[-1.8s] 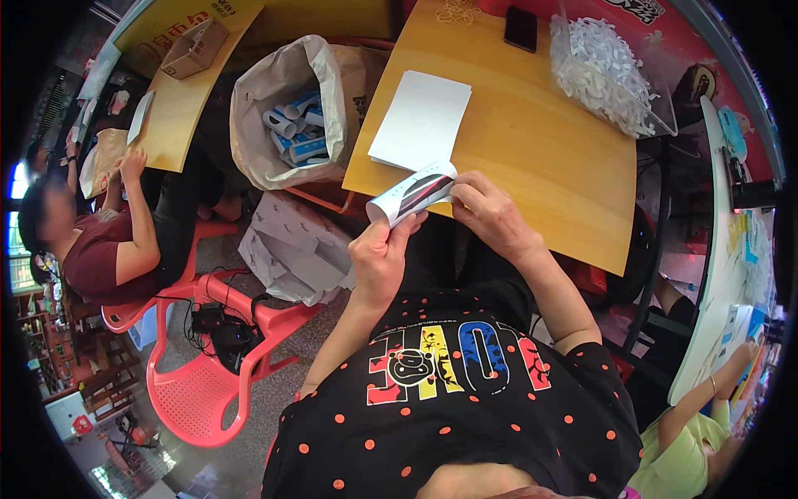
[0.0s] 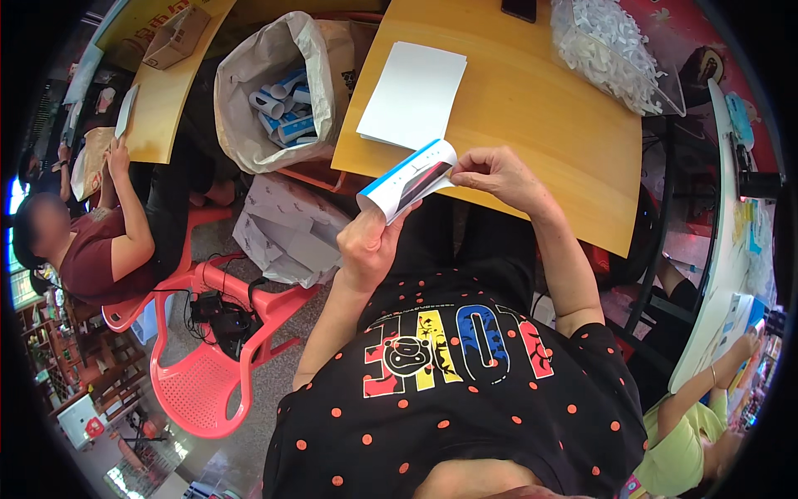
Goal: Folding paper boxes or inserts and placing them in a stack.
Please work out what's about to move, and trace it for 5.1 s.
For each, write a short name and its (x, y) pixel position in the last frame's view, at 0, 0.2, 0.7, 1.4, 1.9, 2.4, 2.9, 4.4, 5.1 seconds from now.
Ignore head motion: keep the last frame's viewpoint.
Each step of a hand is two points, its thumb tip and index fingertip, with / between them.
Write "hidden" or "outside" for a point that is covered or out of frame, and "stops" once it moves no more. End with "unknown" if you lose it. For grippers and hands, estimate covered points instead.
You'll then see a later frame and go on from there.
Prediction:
printed paper umbrella sleeve: (408, 181) (410, 182) (398, 175) (403, 167) (399, 167) (408, 160) (407, 163) (307, 172) hidden
left hand: (404, 205)/(400, 189) (405, 209)/(402, 192) (394, 202)/(391, 187) (396, 195)/(396, 180) (370, 177)/(380, 169) (378, 170)/(391, 164) (384, 173)/(394, 164) (273, 195)/(284, 182) (296, 137)/(300, 130)
right hand: (455, 177)/(457, 180) (453, 178)/(454, 183) (469, 190)/(468, 189) (468, 300)/(477, 289) (598, 62)/(598, 52) (461, 165)/(465, 162) (458, 162)/(460, 159) (687, 456)/(650, 438) (431, 149)/(441, 108)

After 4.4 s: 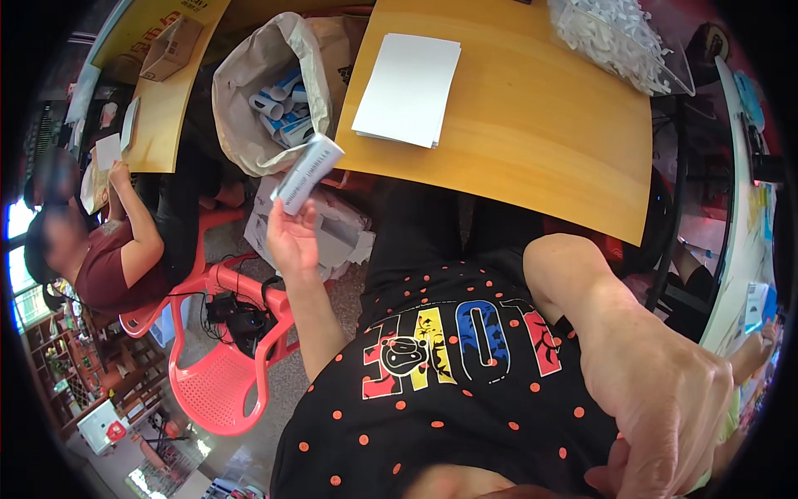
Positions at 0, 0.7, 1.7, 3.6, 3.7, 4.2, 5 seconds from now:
printed paper umbrella sleeve: (408, 89) (408, 89) (400, 184) (420, 185) stops
left hand: (274, 199)/(285, 185) (295, 138)/(299, 130) (380, 188)/(379, 159) (394, 204)/(404, 195) (392, 203)/(402, 193) (398, 201)/(415, 189) (397, 202)/(410, 190)
right hand: outside/(637, 472) (428, 143)/(435, 99) (469, 204)/(470, 201) (458, 174)/(459, 170) (457, 175)/(457, 171) (464, 169)/(463, 165) (456, 170)/(451, 167)

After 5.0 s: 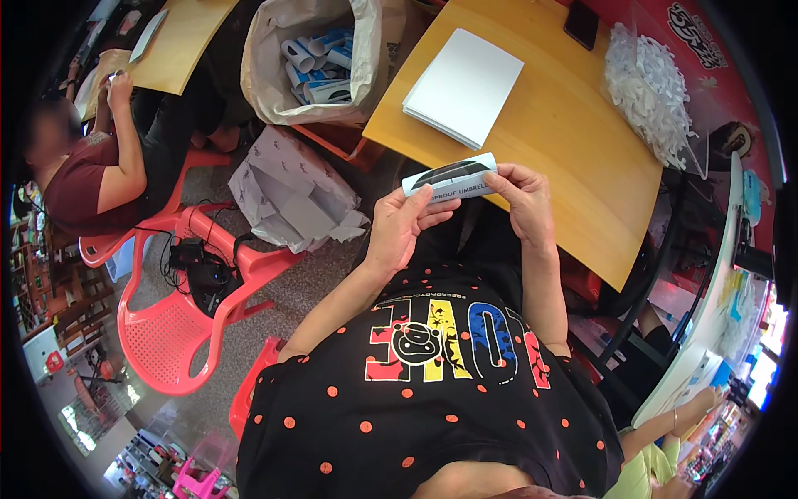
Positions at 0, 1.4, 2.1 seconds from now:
printed paper umbrella sleeve: (450, 180) (451, 147) (448, 147)
left hand: (427, 189)/(440, 181) (444, 173)/(449, 157) (440, 172)/(444, 156)
right hand: (490, 176)/(484, 171) (497, 172)/(500, 166) (494, 167)/(500, 164)

